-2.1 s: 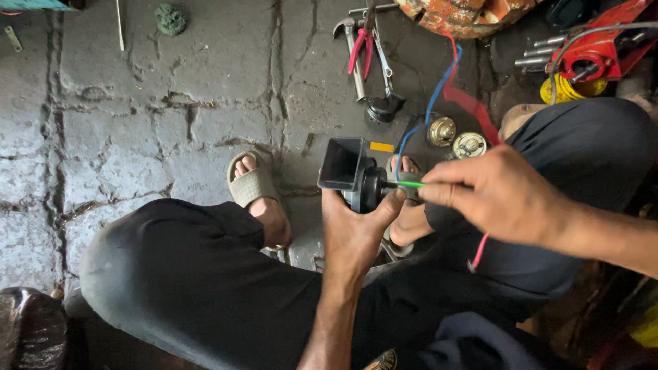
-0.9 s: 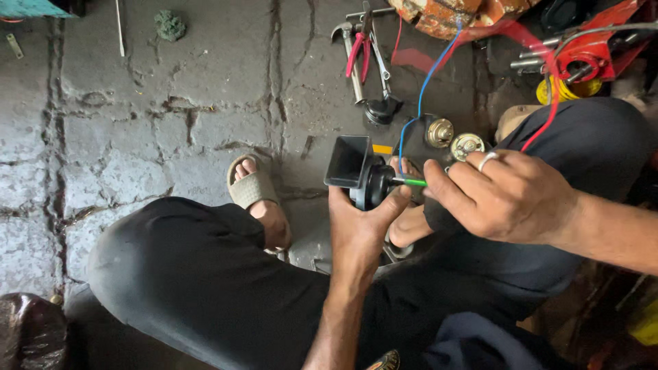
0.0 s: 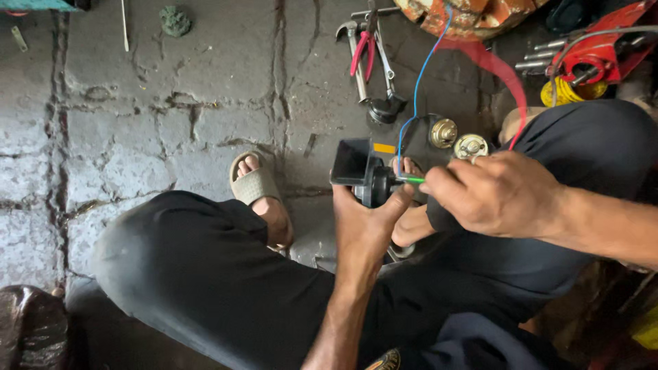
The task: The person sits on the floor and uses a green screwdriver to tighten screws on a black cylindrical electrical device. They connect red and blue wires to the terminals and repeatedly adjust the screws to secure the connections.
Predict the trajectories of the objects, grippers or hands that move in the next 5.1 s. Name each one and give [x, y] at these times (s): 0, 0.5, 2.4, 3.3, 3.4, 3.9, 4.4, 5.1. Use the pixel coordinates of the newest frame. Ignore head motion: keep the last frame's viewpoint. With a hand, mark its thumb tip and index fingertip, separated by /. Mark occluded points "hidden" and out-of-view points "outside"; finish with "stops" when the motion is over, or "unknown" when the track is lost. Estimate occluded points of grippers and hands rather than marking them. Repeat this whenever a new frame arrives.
black electric horn: [364, 174] [367, 169] [306, 129] [332, 152] stops
green screwdriver: [419, 181] [434, 178] [356, 119] [371, 133] [370, 134] [374, 136] stops
red wire: [512, 82] [406, 132] [396, 98] [370, 99] [367, 101] [371, 102] [373, 105] [376, 109]
blue wire: [416, 92] [429, 87] hidden [402, 79] [394, 76] [399, 78] [403, 80] [404, 81]
left hand: [409, 185]/[368, 157] [408, 186]/[377, 146] [308, 125]/[316, 113] [323, 137]/[337, 133] [321, 137]/[336, 135] [326, 139]/[339, 133] stops
right hand: [434, 190]/[444, 185] [454, 170]/[450, 201] [413, 82]/[398, 62] [395, 172]/[391, 160] [396, 174]/[392, 161] [402, 178]/[395, 164] [405, 185]/[399, 172] [400, 190]/[398, 177]

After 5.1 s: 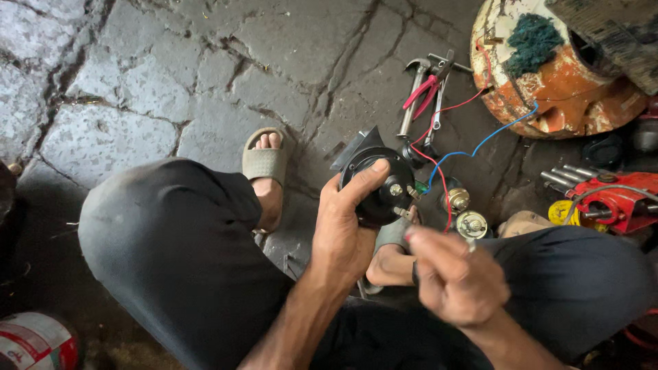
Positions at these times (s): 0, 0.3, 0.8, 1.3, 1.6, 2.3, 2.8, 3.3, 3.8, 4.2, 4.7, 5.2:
black electric horn: [374, 182] [377, 183] [379, 185] [389, 188] [386, 187] [406, 205] [413, 224] [394, 210] [398, 242] [414, 244] [420, 246] [422, 246]
green screwdriver: [421, 188] [423, 190] [427, 194] [437, 199] [432, 198] [469, 205] [453, 219] [507, 310] [449, 290] [476, 295] [471, 291] [468, 291]
red wire: [433, 160] [433, 167] [438, 163] [434, 169] [432, 166] [472, 162] [453, 169] [475, 196] [445, 192] [459, 196] [454, 196] [461, 202]
blue wire: [475, 152] [479, 157] [483, 160] [490, 166] [481, 163] [537, 183] [530, 197] [508, 161] [485, 175] [488, 178] [492, 180] [495, 184]
left hand: [378, 166]/[388, 168] [380, 168]/[390, 170] [382, 171]/[393, 170] [392, 172]/[401, 174] [390, 173]/[399, 174] [400, 223]/[431, 174] [398, 251]/[436, 196] [420, 244]/[405, 170] [387, 235]/[414, 231] [419, 225]/[441, 239] [425, 227]/[445, 238] [428, 231]/[441, 235]
right hand: [416, 243]/[422, 233] [414, 250]/[416, 240] [421, 254]/[425, 243] [406, 253]/[404, 241] [404, 253]/[404, 243] [518, 216]/[510, 196] [461, 246]/[460, 201] [540, 330]/[518, 292] [459, 317]/[472, 282] [490, 325]/[495, 295] [480, 321]/[486, 288] [471, 324]/[498, 291]

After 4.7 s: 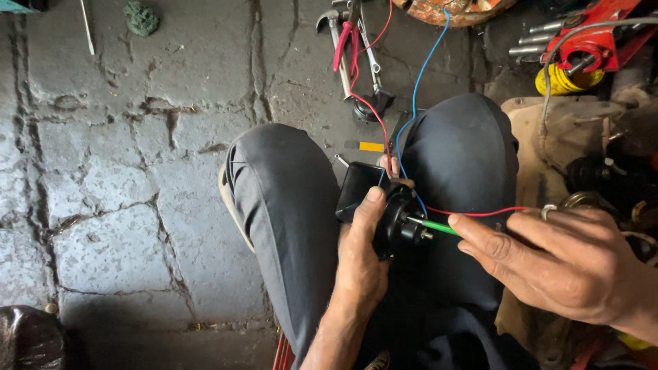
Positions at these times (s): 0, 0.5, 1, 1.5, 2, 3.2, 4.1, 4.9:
black electric horn: [380, 210] [381, 209] [382, 207] [381, 210] [378, 210] [444, 280] [349, 227] [349, 230]
green screwdriver: [447, 229] [442, 233] [441, 224] [441, 226] [436, 217] hidden [402, 195] [397, 196]
red wire: [387, 144] [392, 148] [399, 143] [390, 148] [401, 153] [409, 157] [391, 149] [369, 154]
blue wire: [414, 108] [420, 110] [421, 113] [422, 119] [439, 120] [538, 96] [444, 132] [429, 137]
left hand: [371, 192]/[405, 187] [376, 193]/[399, 186] [377, 191]/[393, 178] [374, 193]/[391, 182] [375, 193]/[392, 182] [471, 316]/[475, 248] [305, 221]/[358, 177] [301, 214]/[354, 181]
right hand: [472, 253]/[457, 221] [460, 264]/[469, 219] [455, 231]/[459, 242] [453, 260]/[471, 214] [455, 226]/[450, 237] [494, 176]/[522, 143] [484, 266]/[489, 251] [409, 263]/[418, 260]

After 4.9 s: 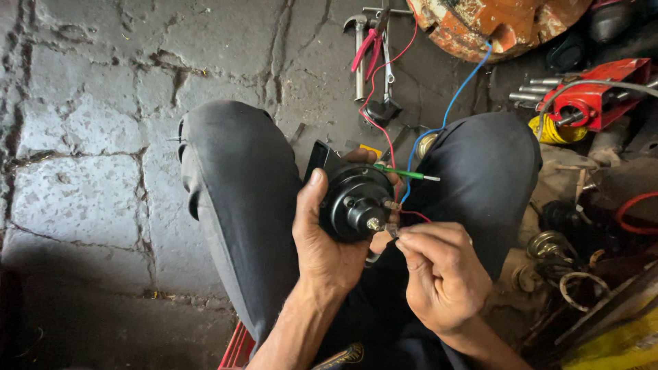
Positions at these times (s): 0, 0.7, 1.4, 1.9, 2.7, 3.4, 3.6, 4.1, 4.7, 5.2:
black electric horn: [352, 196] [353, 196] [355, 205] [329, 182] [287, 133] [301, 131] [303, 134] [305, 138] [307, 141] [303, 143]
green screwdriver: [404, 173] [406, 174] [411, 187] [383, 200] [369, 66] [451, 81] [432, 70] [361, 82] [358, 83] [338, 114]
red wire: [385, 132] [392, 132] [401, 132] [415, 56] [373, 64] stops
blue wire: [445, 123] [447, 122] [456, 123] [419, 135] [349, 80] [392, 52] [399, 60] [408, 41] [423, 24] [394, 65]
left hand: [312, 169]/[365, 155] [314, 171]/[366, 156] [329, 186]/[386, 159] [341, 162]/[371, 159] [238, 93]/[314, 101] [242, 94]/[329, 106] [250, 98]/[326, 106] [273, 103]/[327, 113] [274, 104]/[321, 114] [270, 105]/[322, 119]
right hand: [401, 238]/[412, 234] [393, 249]/[404, 245] [457, 234]/[471, 227] [416, 87]/[407, 46] [378, 17]/outside [495, 26]/[490, 21] [471, 48]/[480, 22] [380, 71]/[390, 54] [378, 76]/[390, 53] [358, 148]/[363, 109]

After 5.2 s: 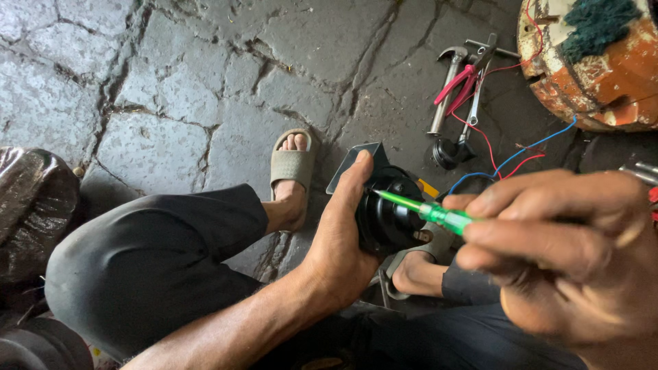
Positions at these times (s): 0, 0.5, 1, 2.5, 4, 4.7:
black electric horn: [382, 202] [377, 199] [361, 176] [430, 302] [380, 195] [235, 181]
green screwdriver: [442, 216] [457, 191] [448, 235] hidden [471, 188] [397, 176]
blue wire: [509, 159] [547, 138] [478, 152] [533, 184] [542, 156] [432, 126]
left hand: [361, 156]/[409, 184] [375, 168]/[400, 182] [384, 171]/[377, 172] [436, 343]/[457, 261] [384, 164]/[402, 173] [141, 125]/[242, 120]
right hand: [452, 256]/[474, 227] [471, 176]/[460, 169] [445, 225]/[427, 254] [423, 326]/[418, 352] [465, 202]/[467, 191] [392, 175]/[395, 169]

